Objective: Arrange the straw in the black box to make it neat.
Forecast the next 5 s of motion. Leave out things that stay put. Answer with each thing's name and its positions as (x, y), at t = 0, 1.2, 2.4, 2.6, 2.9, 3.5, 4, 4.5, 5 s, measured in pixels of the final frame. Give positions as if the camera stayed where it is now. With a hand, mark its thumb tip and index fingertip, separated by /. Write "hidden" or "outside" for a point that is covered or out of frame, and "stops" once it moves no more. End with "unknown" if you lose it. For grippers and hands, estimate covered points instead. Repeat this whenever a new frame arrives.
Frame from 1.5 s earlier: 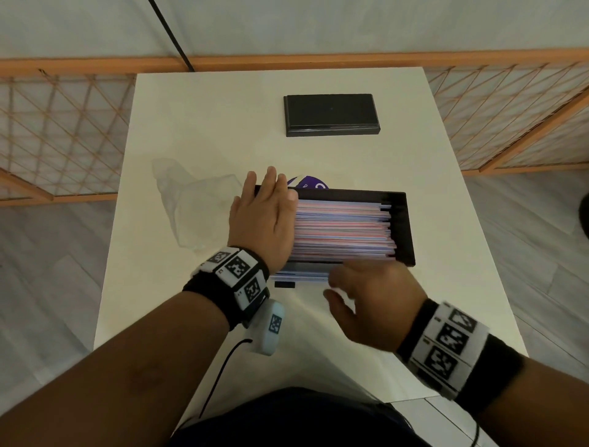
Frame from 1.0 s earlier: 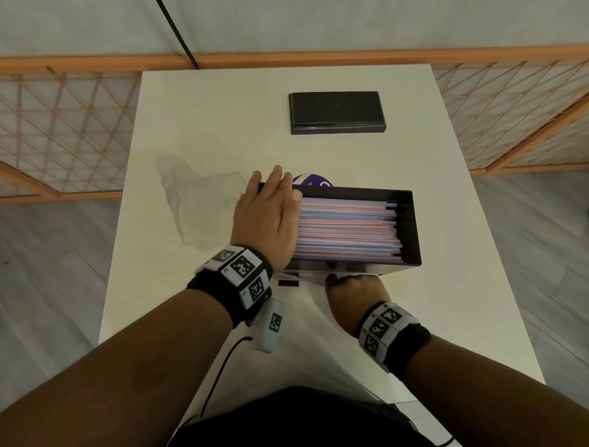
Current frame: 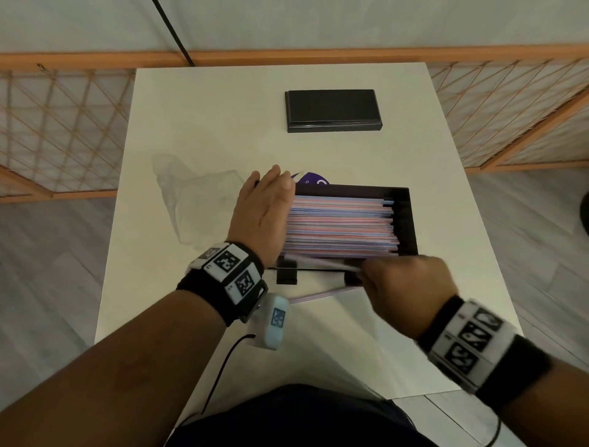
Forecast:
black straw dispenser box: (339, 229) (340, 228) (335, 225) (335, 225) (335, 225) (344, 193) (333, 216) stops
bundle of pink and blue straws: (339, 227) (339, 227) (339, 227) (324, 216) (323, 218) (343, 187) (330, 213) (334, 212) (325, 213)
single lilac straw: (320, 295) (315, 301) (318, 252) hidden hidden hidden hidden hidden hidden
left hand: (285, 181)/(289, 174) (288, 187)/(292, 176) (238, 159)/(274, 164) (242, 163)/(274, 164) (253, 177)/(256, 168) (251, 154)/(278, 176) (259, 173)/(273, 190) (284, 154)/(300, 188) (309, 172)/(314, 207)
right hand: (381, 296)/(387, 294) (356, 331)/(358, 327) (379, 287)/(374, 289) (325, 258)/(341, 254) (320, 241)/(337, 245) (432, 176)/(436, 201) (401, 223)/(402, 230) (356, 191)/(364, 203) (337, 194)/(337, 208)

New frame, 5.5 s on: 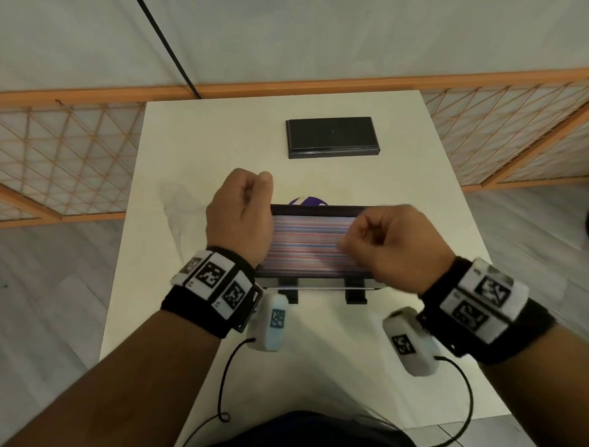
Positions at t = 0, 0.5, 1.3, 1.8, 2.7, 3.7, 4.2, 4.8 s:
single pink striped straw: hidden (322, 289) (322, 289) (323, 296) (310, 250) hidden hidden hidden
left hand: (263, 173)/(269, 195) (232, 203)/(243, 211) (259, 211)/(262, 196) (258, 212)/(263, 198) (224, 187)/(252, 185) (248, 196)/(255, 205) (262, 190)/(278, 212) (308, 201)/(310, 233)
right hand: (342, 239)/(356, 249) (324, 341)/(328, 326) (294, 335)/(275, 294) (301, 316)/(298, 299) (342, 271)/(337, 272) (315, 254)/(318, 264) (330, 244)/(345, 256) (328, 221)/(327, 231)

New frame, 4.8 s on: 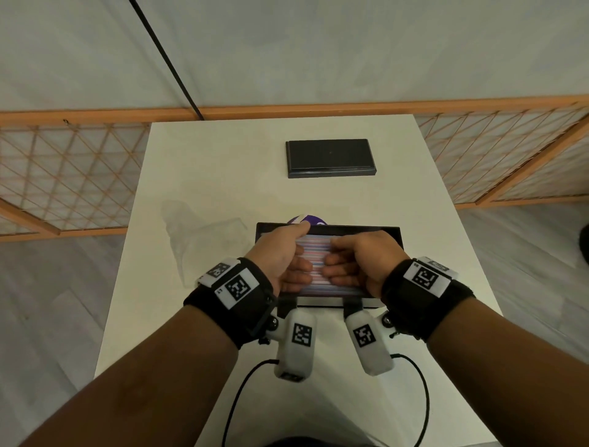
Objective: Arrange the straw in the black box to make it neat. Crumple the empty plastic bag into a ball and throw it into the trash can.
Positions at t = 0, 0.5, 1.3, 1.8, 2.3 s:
clear plastic bag: (204, 244) (204, 244) (267, 198) (218, 183) (283, 276)
left hand: (308, 221)/(310, 251) (227, 240)/(200, 215) (266, 216)/(261, 235) (236, 263)/(220, 161) (305, 312)/(290, 292)
right hand: (327, 240)/(326, 250) (341, 203)/(344, 216) (278, 228)/(294, 129) (253, 181)/(259, 218) (257, 372)/(279, 266)

